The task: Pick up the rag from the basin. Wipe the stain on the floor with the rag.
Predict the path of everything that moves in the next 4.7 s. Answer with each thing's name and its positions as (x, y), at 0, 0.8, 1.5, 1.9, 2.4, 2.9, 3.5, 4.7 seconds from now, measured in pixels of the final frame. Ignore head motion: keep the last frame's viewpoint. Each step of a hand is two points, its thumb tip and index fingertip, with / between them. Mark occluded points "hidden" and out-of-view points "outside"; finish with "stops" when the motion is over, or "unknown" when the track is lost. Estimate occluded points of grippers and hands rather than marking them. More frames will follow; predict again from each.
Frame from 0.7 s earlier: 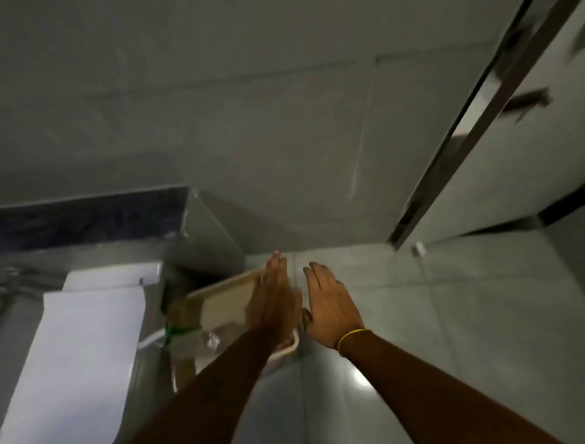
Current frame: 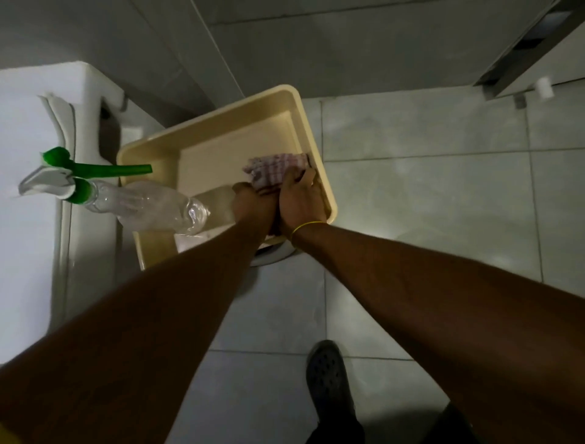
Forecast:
red and white checked rag: (275, 174) (492, 237) (475, 321) (476, 329) (484, 328) (565, 328) (545, 331) (526, 357)
left hand: (276, 183)/(260, 193) (489, 241)/(475, 215) (449, 333)/(438, 304) (448, 334)/(435, 304) (445, 333)/(435, 304) stops
right hand: (286, 187)/(296, 170) (539, 259)/(525, 215) (456, 326)/(468, 302) (458, 342)/(471, 316) (473, 350)/(479, 323) (544, 326)/(571, 312) (519, 328)/(540, 311) (501, 365)/(517, 340)

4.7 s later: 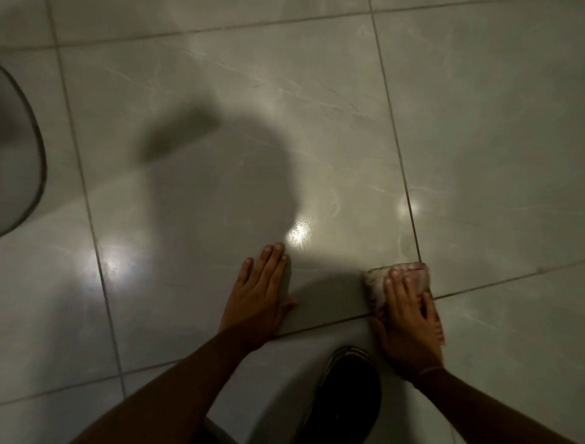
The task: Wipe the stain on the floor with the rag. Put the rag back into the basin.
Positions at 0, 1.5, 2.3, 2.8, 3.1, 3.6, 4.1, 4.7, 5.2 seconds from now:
red and white checked rag: (402, 295) (402, 289) (425, 278) (356, 264) (395, 262) (392, 239) (389, 190) hidden outside
left hand: (292, 293)/(279, 254) (288, 295)/(280, 254) (289, 297)/(279, 255) (288, 301)/(278, 256) (287, 295)/(280, 254) (395, 252)/(367, 243) (352, 130)/(354, 145) unknown
right hand: (372, 314)/(388, 276) (378, 305)/(395, 268) (399, 289)/(419, 258) (330, 289)/(339, 251) (375, 278)/(385, 242) (397, 252)/(400, 257) (388, 164)/(403, 112) unknown

